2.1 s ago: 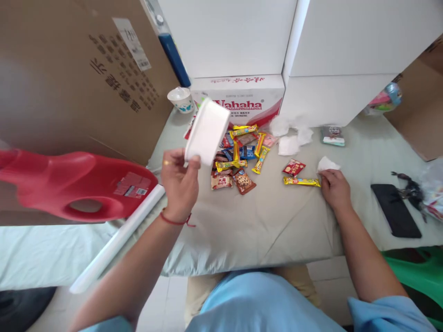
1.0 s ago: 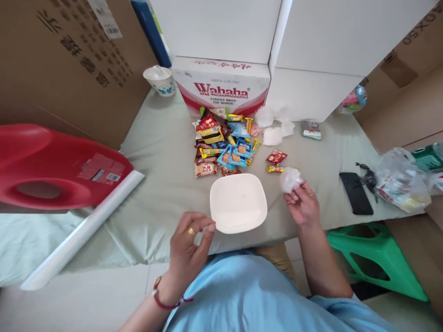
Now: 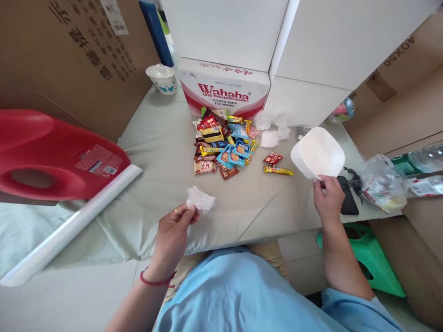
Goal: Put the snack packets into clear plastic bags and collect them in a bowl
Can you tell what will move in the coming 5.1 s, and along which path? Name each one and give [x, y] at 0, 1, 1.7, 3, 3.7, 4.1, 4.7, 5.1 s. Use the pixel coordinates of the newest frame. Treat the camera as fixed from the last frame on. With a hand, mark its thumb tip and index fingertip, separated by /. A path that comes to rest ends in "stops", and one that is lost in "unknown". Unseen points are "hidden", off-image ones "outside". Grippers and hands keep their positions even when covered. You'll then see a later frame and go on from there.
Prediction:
clear plastic wrap sheet: [201, 198] [231, 203] [236, 209] [234, 210] [222, 203] [227, 202] [226, 201] [228, 207]
left hand: [197, 206]/[197, 213] [205, 208]/[206, 208] [222, 207]/[223, 209] [189, 195]/[189, 203] [191, 208]/[188, 217] [186, 209]/[185, 216] [188, 210]/[188, 218] [181, 223]/[171, 213]
right hand: [315, 180]/[314, 178] [243, 191]/[247, 194] [239, 204]/[241, 194] [280, 203]/[280, 204] [250, 191]/[255, 182] [264, 186]/[262, 181] [256, 194]/[259, 175] [255, 198]/[258, 186]

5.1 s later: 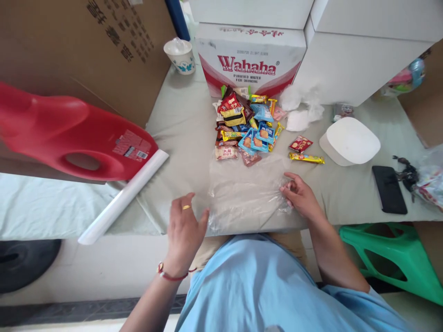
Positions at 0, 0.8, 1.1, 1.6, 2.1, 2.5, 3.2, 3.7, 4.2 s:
clear plastic wrap sheet: [249, 194] [261, 204] stops
dark brown snack packets: hidden hidden hidden hidden hidden [252, 115] [249, 188] [250, 192] [262, 184]
left hand: [206, 207]/[196, 197] [236, 205]/[238, 188] [235, 204]/[238, 187] [234, 203]/[237, 188] [234, 203]/[237, 188] [234, 203]/[237, 187] [235, 203]/[237, 186] stops
right hand: [280, 187]/[282, 175] [311, 179]/[309, 176] [262, 120]/[260, 123] [241, 114]/[244, 97] [238, 113]/[238, 103] [248, 118]/[246, 108] [252, 194]/[248, 178] [255, 199]/[246, 185] [264, 193]/[259, 176]

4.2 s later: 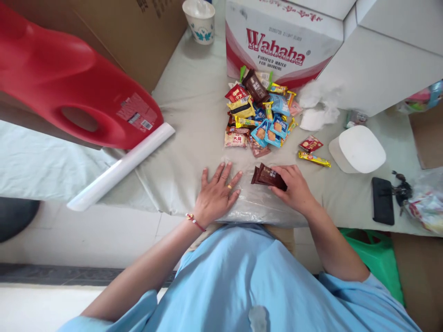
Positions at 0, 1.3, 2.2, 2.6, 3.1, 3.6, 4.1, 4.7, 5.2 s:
clear plastic wrap sheet: [260, 196] [256, 193] [252, 178] [248, 177] [242, 172] [243, 171] [250, 175] [245, 171] [252, 170]
dark brown snack packets: [269, 177] [260, 180] [260, 180] [260, 180] [254, 177] [254, 177] [252, 178] [251, 178] [258, 178]
left hand: [238, 190]/[241, 173] [218, 208]/[226, 207] [237, 170]/[217, 144] [230, 168]/[227, 159] [224, 157]/[225, 160] [218, 157]/[218, 164] [231, 195]/[237, 190] [221, 181]/[223, 176] [249, 187]/[256, 177]
right hand: [269, 186]/[266, 169] [292, 214]/[285, 214] [253, 156]/[251, 138] [251, 151]/[250, 154] [251, 183]/[247, 175] [260, 167]/[257, 169] [254, 169]/[251, 172] [253, 170]/[250, 172] [263, 156]/[258, 151]

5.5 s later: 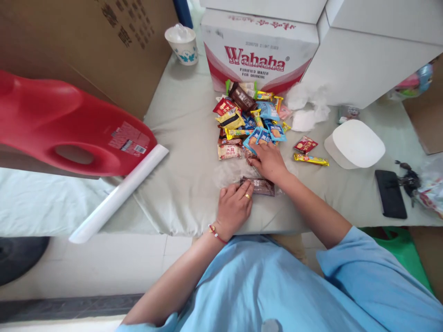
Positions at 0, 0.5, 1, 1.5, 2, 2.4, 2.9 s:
clear plastic wrap sheet: [251, 179] [252, 179] [250, 178] [252, 182] [260, 185] [265, 185] [264, 187]
dark brown snack packets: [258, 186] [259, 186] [259, 186] [250, 184] [249, 185] [256, 184] [258, 186]
left hand: [249, 196]/[254, 185] [249, 195]/[254, 184] [248, 196]/[254, 185] [245, 199]/[253, 195] [241, 180]/[231, 167] [243, 187]/[242, 186] [256, 202]/[259, 184]
right hand: [252, 158]/[249, 146] [255, 158]/[252, 158] [250, 157]/[248, 156] [253, 192]/[240, 185] [250, 196]/[239, 191] [255, 203]/[243, 196] [283, 191]/[283, 187]

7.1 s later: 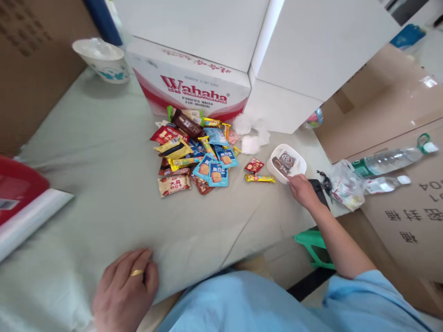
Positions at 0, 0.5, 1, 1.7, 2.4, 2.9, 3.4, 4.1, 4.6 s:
white plastic bowl: [287, 164] [284, 146] [287, 148] stops
clear plastic wrap sheet: hidden hidden [271, 117] [230, 243] [234, 244] [225, 246] [214, 252] [229, 250] [211, 244]
left hand: [149, 260]/[154, 251] [149, 259]/[154, 251] [148, 261]/[153, 254] [224, 237]/[221, 239] [211, 245]/[203, 228] [198, 230]/[194, 240] [193, 240]/[185, 241] [175, 234]/[168, 241] [178, 245]/[170, 240]
right hand: [288, 183]/[284, 178] [280, 135]/[279, 138] [274, 122]/[277, 129] [248, 222]/[244, 219] [247, 225]/[245, 224] [249, 217]/[252, 219] [221, 236]/[222, 233] [276, 226]/[275, 223] [219, 243]/[218, 248]

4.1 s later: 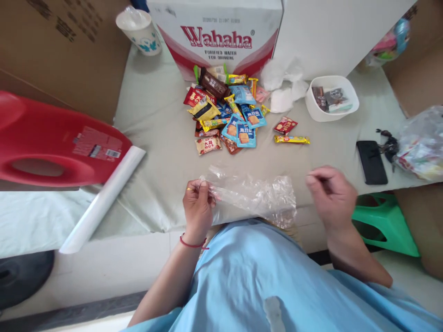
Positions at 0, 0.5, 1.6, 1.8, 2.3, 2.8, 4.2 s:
clear plastic wrap sheet: [253, 196] [234, 186] [227, 192] [226, 190] [235, 197] stops
dark brown snack packets: [213, 83] [213, 83] [213, 83] [213, 83] [213, 83] [213, 83] [246, 177]
left hand: [208, 178]/[205, 186] [211, 187]/[206, 184] [208, 185]/[201, 183] [192, 189]/[181, 186] [227, 188]/[227, 171] [231, 192]/[230, 173] [230, 192]/[229, 173]
right hand: [302, 181]/[302, 178] [245, 193]/[244, 197] [261, 178]/[267, 181] [269, 175]/[273, 180] [290, 175]/[295, 179] [231, 138]/[223, 136] [249, 184]/[243, 171]

